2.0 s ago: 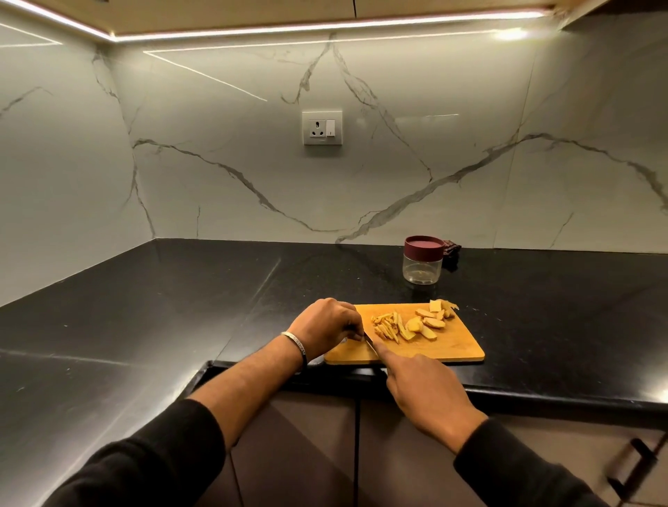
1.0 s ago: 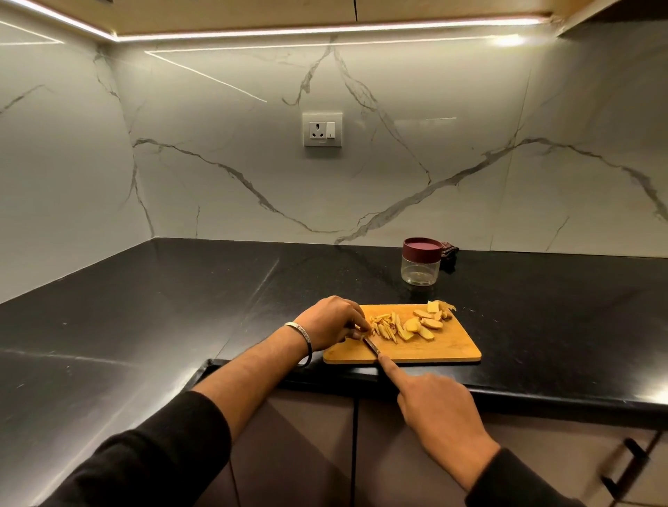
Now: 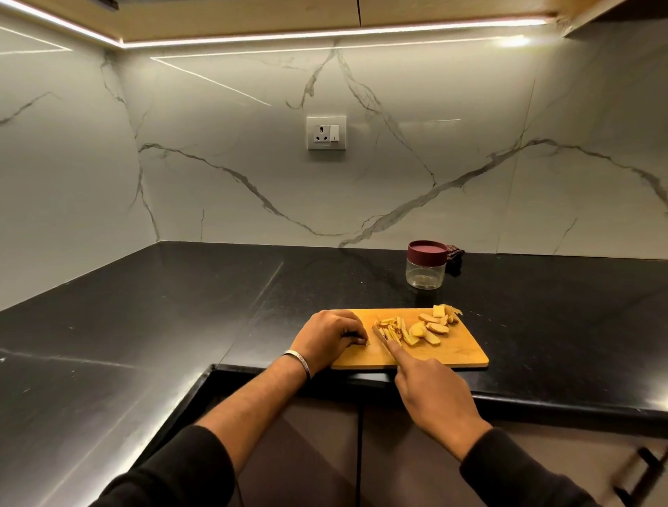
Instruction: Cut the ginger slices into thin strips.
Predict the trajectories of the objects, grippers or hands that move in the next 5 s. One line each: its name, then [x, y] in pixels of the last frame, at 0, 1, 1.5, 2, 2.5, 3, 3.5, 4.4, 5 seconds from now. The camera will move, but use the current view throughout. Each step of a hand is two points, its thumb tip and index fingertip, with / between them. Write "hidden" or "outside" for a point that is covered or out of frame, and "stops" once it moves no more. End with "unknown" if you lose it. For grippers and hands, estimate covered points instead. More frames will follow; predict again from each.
small knife with green handle: [384, 341] [373, 349] [377, 351] [378, 352] [382, 342] [377, 345] [371, 346] [374, 353] [375, 353]
right hand: [394, 358]/[390, 320] [378, 354]/[369, 323] [408, 382]/[387, 337] [400, 379]/[388, 335] [397, 358]/[390, 320] [386, 358]/[379, 322] [375, 355]/[369, 321] [400, 388]/[381, 342] [397, 379]/[388, 337]

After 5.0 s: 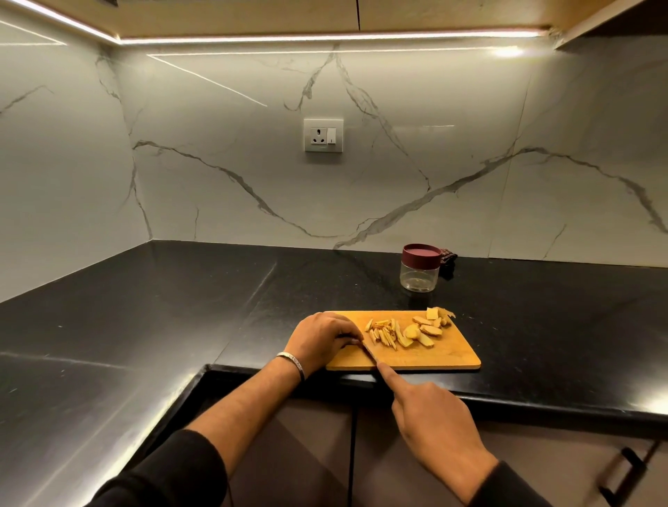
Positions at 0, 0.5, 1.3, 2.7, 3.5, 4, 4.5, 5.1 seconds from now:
small knife with green handle: [371, 354] [373, 348] [372, 352] [371, 356] [378, 354] [384, 353] [387, 344] [388, 356]
left hand: [358, 336]/[364, 333] [360, 340]/[364, 336] [361, 339]/[363, 337] [360, 339]/[372, 337] [362, 333]/[369, 324] [365, 317]/[373, 315] [362, 319]/[389, 325] [422, 325]/[420, 315]
right hand: [391, 380]/[383, 338] [386, 367]/[379, 331] [377, 354]/[368, 328] [393, 389]/[382, 342] [396, 380]/[391, 333] [403, 374]/[393, 328] [407, 362]/[394, 317] [407, 377]/[392, 333]

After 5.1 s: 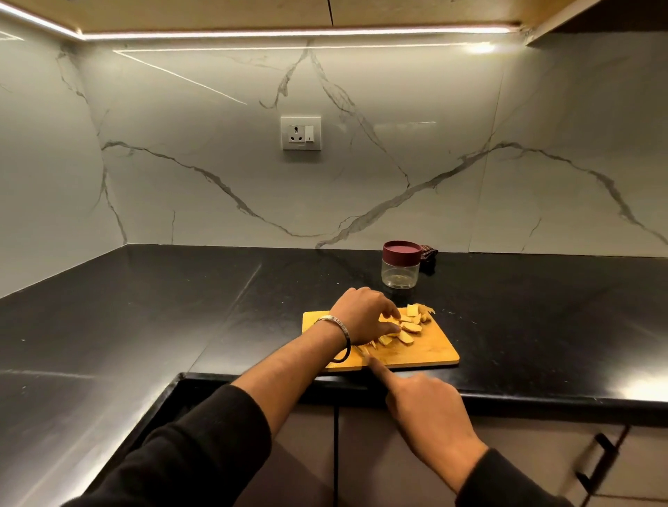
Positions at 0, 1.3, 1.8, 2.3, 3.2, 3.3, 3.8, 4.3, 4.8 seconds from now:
small knife with green handle: [366, 355] [362, 348] [364, 350] [361, 348] [365, 339] stops
left hand: [401, 323]/[400, 313] [333, 322]/[332, 319] [344, 332]/[341, 326] [344, 341]/[343, 330] [337, 335]/[336, 325] [337, 329]/[339, 320] [346, 326]/[347, 321] [347, 323]/[345, 321] [351, 334]/[350, 330]
right hand: [385, 376]/[369, 332] [383, 370]/[374, 329] [381, 368]/[374, 327] [381, 365]/[374, 325] [376, 350]/[369, 315] stops

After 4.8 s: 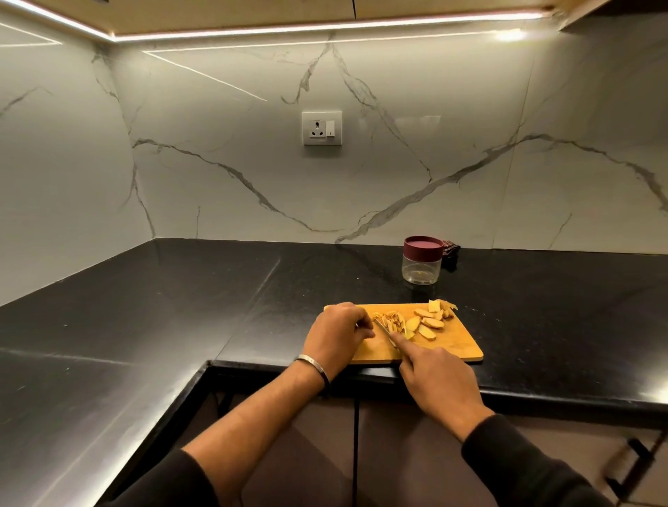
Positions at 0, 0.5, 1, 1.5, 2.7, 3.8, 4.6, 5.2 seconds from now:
small knife with green handle: [386, 333] [378, 341] [372, 342] [372, 343] [376, 347] [376, 349] [380, 349] [374, 348]
left hand: [373, 328]/[371, 324] [369, 337]/[369, 331] [370, 342]/[366, 336] [369, 339]/[366, 334] [367, 337]/[373, 316] [368, 338]/[366, 332] stops
right hand: [398, 346]/[393, 311] [392, 356]/[385, 318] [382, 356]/[376, 321] [380, 350]/[372, 317] [394, 371]/[382, 330] [389, 359]/[376, 323] [400, 371]/[389, 330] [382, 356]/[372, 321]

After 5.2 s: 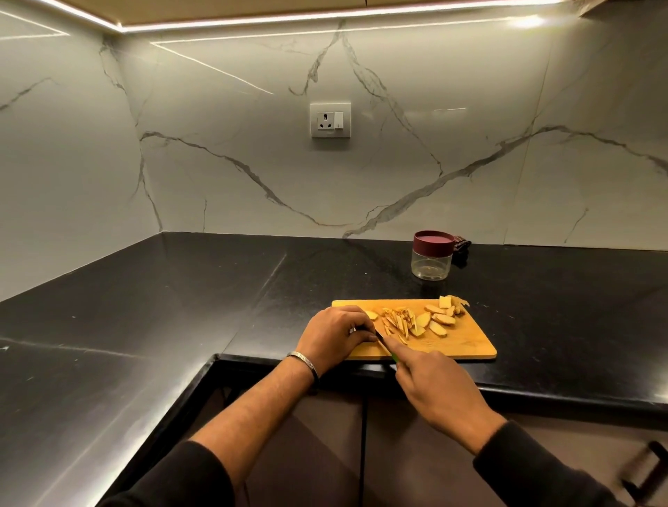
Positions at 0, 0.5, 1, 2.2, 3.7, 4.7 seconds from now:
right hand: [393, 352]/[382, 317] [408, 370]/[394, 327] [412, 371]/[395, 328] [397, 371]/[388, 327] [387, 355]/[382, 319] [391, 366]/[386, 325]

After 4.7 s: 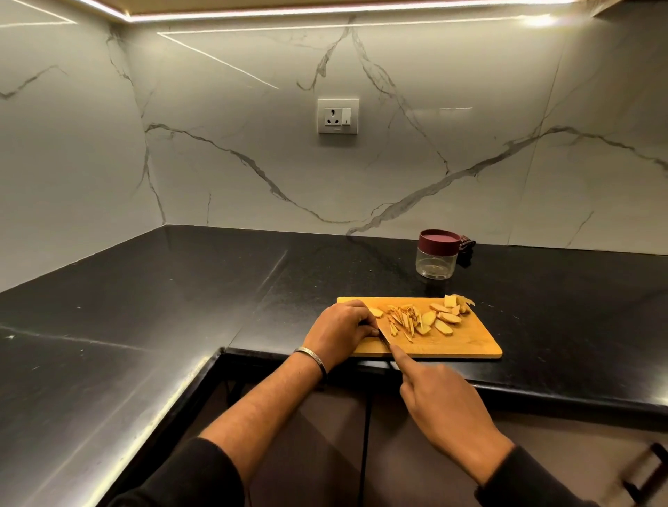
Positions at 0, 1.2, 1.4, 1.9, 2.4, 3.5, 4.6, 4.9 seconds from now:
small knife with green handle: [387, 340] [384, 334] [374, 341] [391, 334] [401, 333] [399, 330] [395, 336] [390, 329]
oval ginger slice: [376, 313] [376, 313] [376, 313] [376, 313] [375, 313] [376, 318] [369, 327] [370, 328]
left hand: [375, 325]/[377, 322] [363, 312]/[367, 304] [356, 308]/[362, 303] [361, 312]/[368, 307] [383, 314]/[381, 294] [382, 316]/[377, 310] [382, 331]/[379, 323] [375, 328]/[380, 326]
right hand: [398, 364]/[393, 323] [396, 363]/[396, 319] [391, 363]/[387, 320] [406, 351]/[399, 310] [414, 347]/[408, 311] [414, 348]/[409, 311] [407, 353]/[403, 315] [407, 354]/[402, 314]

